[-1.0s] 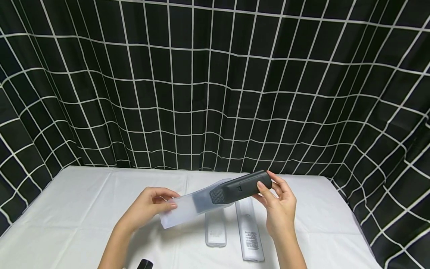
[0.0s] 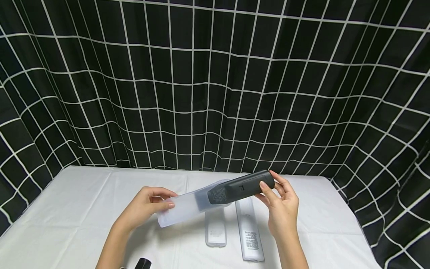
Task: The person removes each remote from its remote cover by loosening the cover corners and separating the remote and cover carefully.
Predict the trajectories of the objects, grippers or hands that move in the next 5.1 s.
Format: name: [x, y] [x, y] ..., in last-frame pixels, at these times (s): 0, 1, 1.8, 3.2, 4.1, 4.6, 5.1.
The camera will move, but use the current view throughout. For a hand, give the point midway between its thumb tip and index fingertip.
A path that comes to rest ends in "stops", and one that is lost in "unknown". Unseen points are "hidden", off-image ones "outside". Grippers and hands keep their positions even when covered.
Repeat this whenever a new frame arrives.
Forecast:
black remote control: [236, 191] [239, 190] [233, 193] [239, 189] [243, 186] [236, 193] [226, 201]
long translucent remote cover: [194, 203] [198, 204] [193, 210] [188, 212] [174, 209] [162, 204] [145, 202]
left hand: [189, 195] [196, 195] [204, 195] [199, 196] [186, 193] [174, 189] [156, 189]
right hand: [269, 173] [270, 173] [264, 174] [271, 171] [278, 167] [267, 166] [255, 170]

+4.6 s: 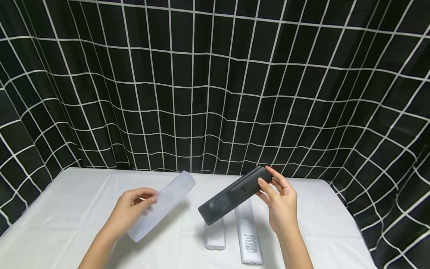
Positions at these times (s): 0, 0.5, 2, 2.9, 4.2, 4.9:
black remote control: [235, 196] [226, 204] [194, 214] [181, 224] [177, 228] [177, 229]
long translucent remote cover: [161, 206] [144, 204] [90, 218] [74, 224] stops
left hand: [173, 191] [155, 191] [104, 200] [93, 209] [87, 215] [84, 216]
right hand: [266, 169] [254, 172] [214, 176] [198, 185] [196, 192] [197, 191]

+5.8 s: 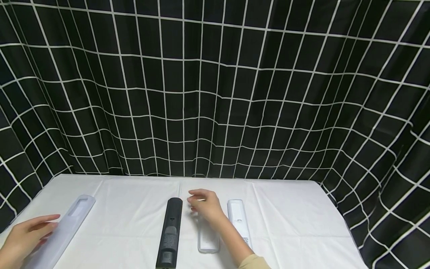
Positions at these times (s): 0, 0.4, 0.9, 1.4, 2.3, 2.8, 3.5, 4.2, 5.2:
left hand: [82, 214] [99, 204] [127, 196] [149, 188] [186, 188] [202, 191] [208, 195] [211, 200] [212, 200]
right hand: [201, 191] [210, 189] [219, 188] [223, 187] [224, 192] [225, 193] [223, 197] [222, 202] [223, 201]

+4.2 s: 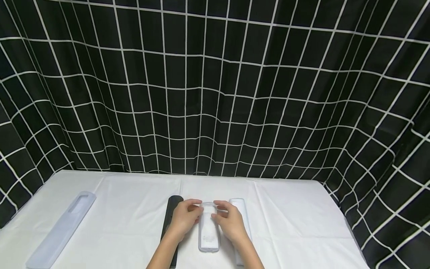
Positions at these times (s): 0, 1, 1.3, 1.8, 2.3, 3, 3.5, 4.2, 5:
left hand: [213, 198] [213, 199] [214, 199] [214, 196] [214, 193] [216, 189] [218, 190] stops
right hand: [223, 201] [225, 200] [225, 198] [226, 196] [227, 193] [228, 190] [227, 190] [228, 190] [231, 195]

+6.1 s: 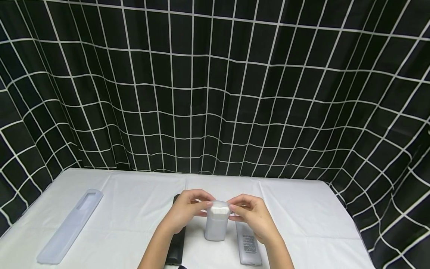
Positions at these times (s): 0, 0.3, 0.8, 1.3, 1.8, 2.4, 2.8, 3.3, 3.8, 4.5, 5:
small white remote in translucent cover: [217, 220] [217, 221] [217, 220] [217, 220] [217, 220] [217, 220] [217, 218] [217, 217] [216, 216] [216, 212] [216, 211]

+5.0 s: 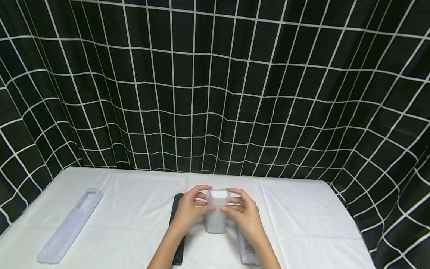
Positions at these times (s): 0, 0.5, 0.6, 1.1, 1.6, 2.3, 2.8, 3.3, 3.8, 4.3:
small white remote in translucent cover: [217, 211] [216, 212] [216, 212] [216, 212] [216, 211] [216, 212] [216, 211] [218, 208] [219, 206] [221, 201]
right hand: [232, 192] [232, 194] [231, 194] [231, 195] [231, 195] [231, 196] [231, 194] [234, 191] [236, 187] [241, 184]

